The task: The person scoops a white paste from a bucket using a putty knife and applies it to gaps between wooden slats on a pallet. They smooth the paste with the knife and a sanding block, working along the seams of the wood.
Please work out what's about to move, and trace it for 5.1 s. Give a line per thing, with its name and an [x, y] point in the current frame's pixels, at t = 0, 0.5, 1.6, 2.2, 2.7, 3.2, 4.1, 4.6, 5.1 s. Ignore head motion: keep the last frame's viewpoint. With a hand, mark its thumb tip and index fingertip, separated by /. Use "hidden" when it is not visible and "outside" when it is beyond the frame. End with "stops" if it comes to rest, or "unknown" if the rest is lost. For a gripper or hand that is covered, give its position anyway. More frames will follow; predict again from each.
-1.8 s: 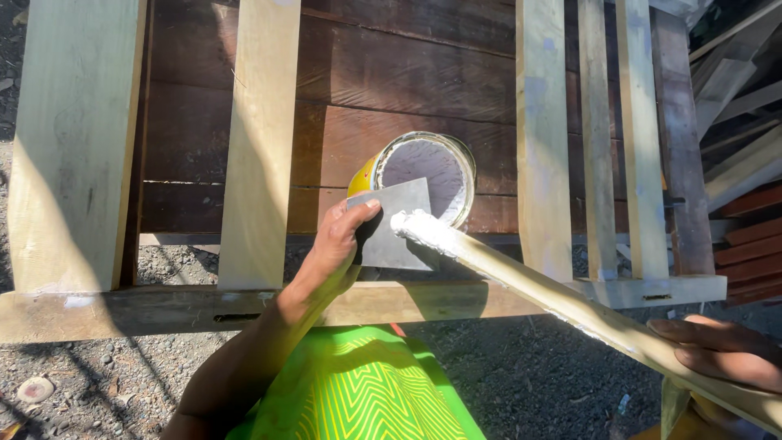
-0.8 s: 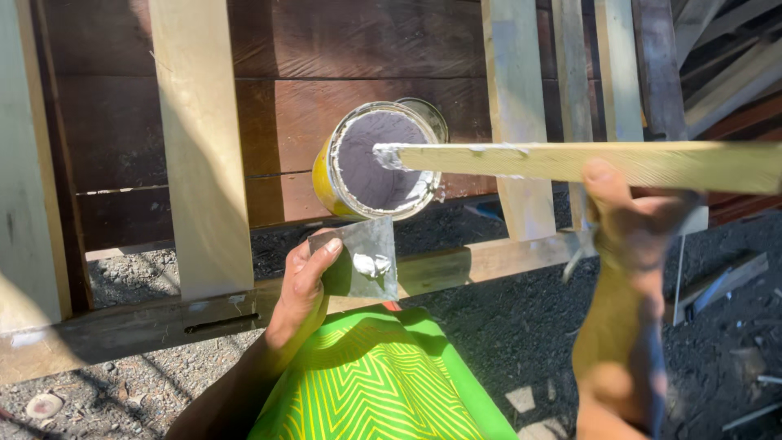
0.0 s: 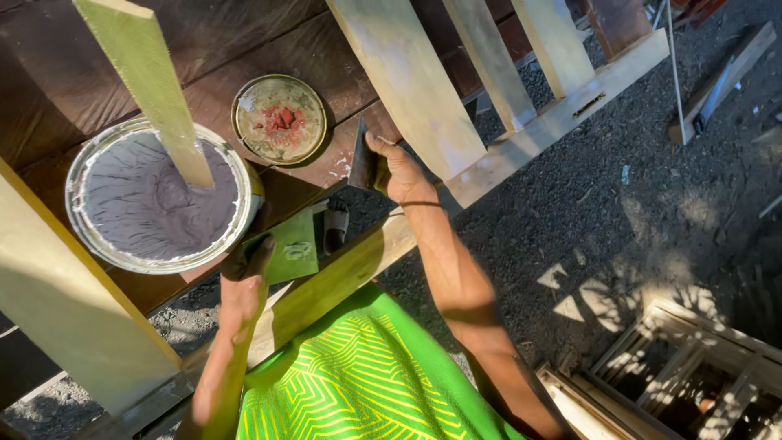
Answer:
metal scraper with putty blob: [286, 248] [303, 268] [305, 274] [304, 271] [304, 269] [299, 277] [278, 303] [276, 282] [298, 287]
metal putty scraper blade: [363, 156] [354, 145] [303, 126] [320, 125] [305, 127] [301, 126] [353, 272] [354, 291] [386, 319]
left hand: [268, 242]/[263, 214] [279, 263]/[289, 272] [280, 270]/[290, 271] [278, 272]/[288, 270] [281, 271]/[291, 265] [275, 276]/[287, 275] [245, 298]/[258, 296] [246, 278]/[252, 270] [270, 283]/[281, 284]
right hand: [370, 135]/[362, 140] [363, 144]/[359, 126] [321, 126]/[298, 117] [328, 132]/[304, 121] [321, 132]/[298, 119] [323, 131]/[299, 118] [364, 261]/[359, 246] [374, 285]/[373, 270] [402, 317]/[404, 288]

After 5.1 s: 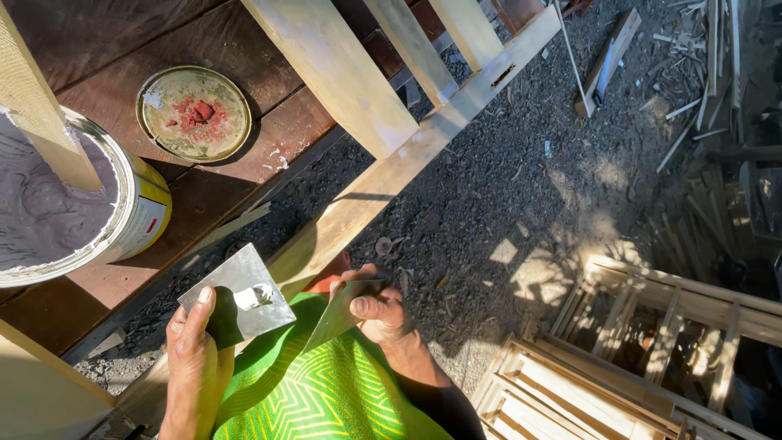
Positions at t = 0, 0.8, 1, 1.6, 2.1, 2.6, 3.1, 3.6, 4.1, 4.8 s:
metal scraper with putty blob: [240, 297] [447, 194] [467, 176] [480, 111] [478, 57] [482, 28] [489, 18] [474, 36] [481, 47] [465, 59]
metal putty scraper blade: [341, 312] [502, 193] [546, 181] [545, 89] [540, 28] outside outside outside outside outside
left hand: [206, 297]/[219, 297] [429, 191]/[438, 193] [453, 168]/[448, 156] [466, 103]/[472, 98] [463, 51]/[471, 51] [475, 28]/[480, 42] [487, 20]/[482, 19] [471, 42]/[469, 34] [475, 54]/[476, 48] [466, 67]/[465, 71]
right hand: [357, 305]/[354, 275] [513, 204]/[509, 199] [544, 183]/[545, 174] [557, 97]/[550, 92] [564, 40]/[548, 30] [546, 10]/[532, 4] [530, 4]/outside [516, 12]/[506, 12] [520, 12]/[509, 13] [531, 16]/[521, 18]

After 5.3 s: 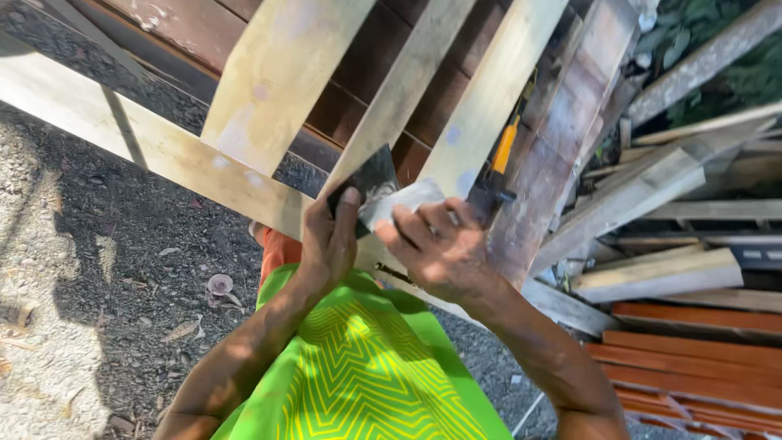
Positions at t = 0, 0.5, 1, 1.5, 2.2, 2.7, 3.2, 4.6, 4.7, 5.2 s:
metal scraper with putty blob: [364, 191] [357, 198] [348, 190] [353, 190] [366, 187] [376, 199] [403, 259] [390, 224] [416, 254] [403, 222]
metal putty scraper blade: [406, 204] [413, 206] [411, 195] [424, 189] [434, 186] [435, 199] [458, 280] [453, 284] [460, 296] [458, 286]
left hand: [354, 189]/[370, 183] [339, 195]/[364, 190] [327, 191]/[346, 179] [337, 188]/[350, 179] [348, 184]/[369, 179] [352, 180]/[373, 185] [387, 224]/[415, 229] [372, 195]/[397, 197] [410, 214]/[430, 234] [386, 232]/[384, 193]
right hand: [417, 242]/[393, 222] [412, 242]/[393, 224] [407, 228]/[386, 210] [416, 220]/[390, 204] [436, 222]/[412, 205] [423, 234]/[418, 217] [456, 258]/[454, 246] [473, 278]/[471, 264] [485, 277]/[470, 264] [466, 274]/[473, 267]

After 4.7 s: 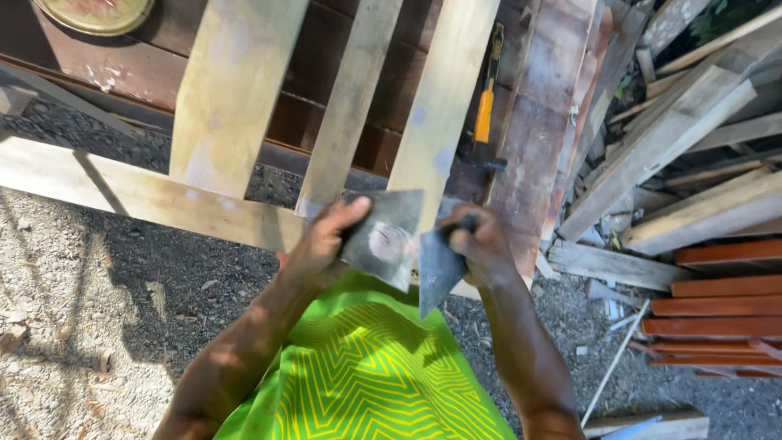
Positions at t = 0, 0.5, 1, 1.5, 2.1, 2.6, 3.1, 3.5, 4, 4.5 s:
metal scraper with putty blob: [382, 235] [355, 206] [363, 208] [355, 216] [357, 197] [328, 175] [359, 223] [376, 211] [312, 178] [292, 176]
metal putty scraper blade: [440, 266] [444, 257] [407, 240] [455, 243] [414, 235] [411, 220] [427, 196] [411, 229] [407, 201] [388, 173]
left hand: [365, 197]/[394, 211] [339, 219]/[329, 181] [343, 206]/[362, 197] [335, 216]/[343, 204] [331, 180]/[349, 179] [295, 179]/[316, 165] [351, 227]/[360, 206] [353, 195]/[369, 188] [275, 171]/[300, 162] [282, 173]/[296, 163]
right hand: [458, 243]/[448, 232] [448, 243]/[457, 234] [412, 232]/[416, 227] [461, 245]/[464, 232] [417, 246]/[424, 216] [420, 223]/[420, 205] [435, 194]/[447, 172] [402, 262]/[413, 249] [422, 203]/[424, 182] [403, 181]/[391, 174]

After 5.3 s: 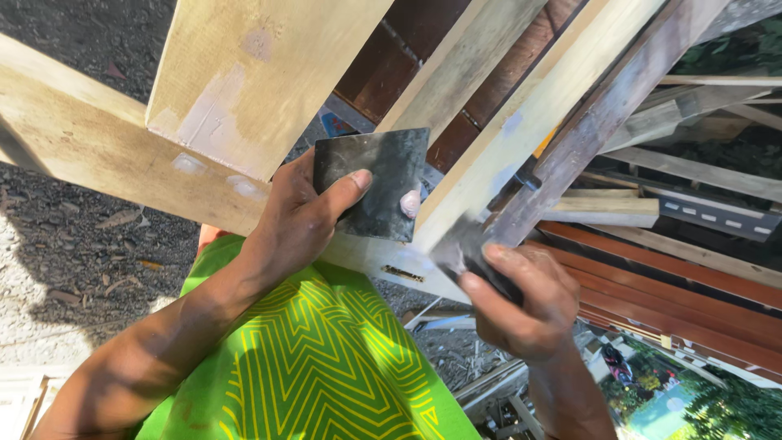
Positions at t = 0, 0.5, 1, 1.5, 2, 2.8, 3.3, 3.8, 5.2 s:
metal scraper with putty blob: [373, 182] [442, 250] [446, 270] [395, 206] [407, 207] [387, 161] [270, 170] [272, 173] [19, 196]
metal putty scraper blade: [470, 257] [473, 303] [476, 307] [490, 257] [492, 265] [461, 248] [434, 214] [432, 212] [422, 247]
left hand: [364, 175]/[379, 160] [427, 234]/[437, 217] [441, 254]/[454, 228] [383, 201]/[395, 181] [398, 192]/[414, 177] [379, 166]/[384, 134] [257, 184]/[245, 149] [262, 186]/[260, 153] outside
right hand: [459, 277]/[469, 279] [484, 254]/[466, 242] [493, 273]/[473, 255] [510, 264]/[521, 242] [486, 281]/[471, 286] [478, 284]/[443, 266] [432, 257]/[417, 242] [436, 258]/[419, 249] [463, 278]/[424, 252]

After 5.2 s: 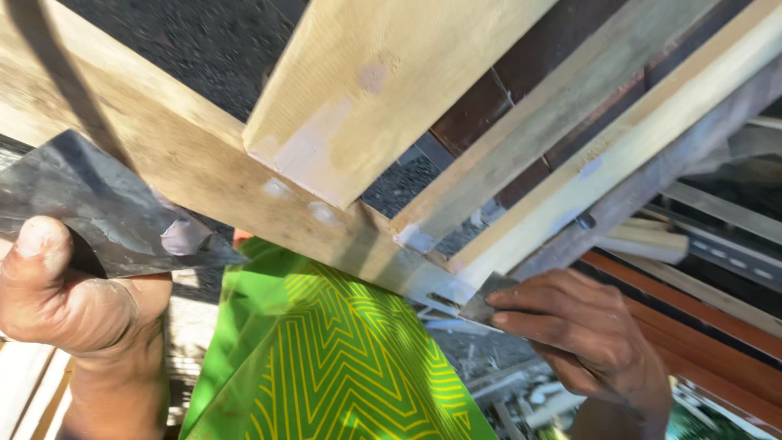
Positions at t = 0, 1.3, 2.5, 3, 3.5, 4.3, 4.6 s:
metal scraper with putty blob: [104, 214] [161, 100] [172, 88] [424, 256] [523, 322] [601, 296] [670, 275]
metal putty scraper blade: [491, 301] [350, 258] [431, 290] [492, 419] [462, 397] [565, 342] [660, 301]
left hand: [49, 226]/[35, 165] [104, 105]/[111, 63] [98, 94]/[90, 64] [298, 189]/[299, 170] [532, 320]/[532, 321] [602, 295]/[608, 287] [670, 279]/[667, 267]
right hand: [531, 338]/[498, 310] [366, 282]/[356, 239] [440, 310]/[415, 288] [501, 431]/[514, 419] [466, 407]/[469, 396] [576, 344]/[579, 335] [657, 303]/[665, 298]

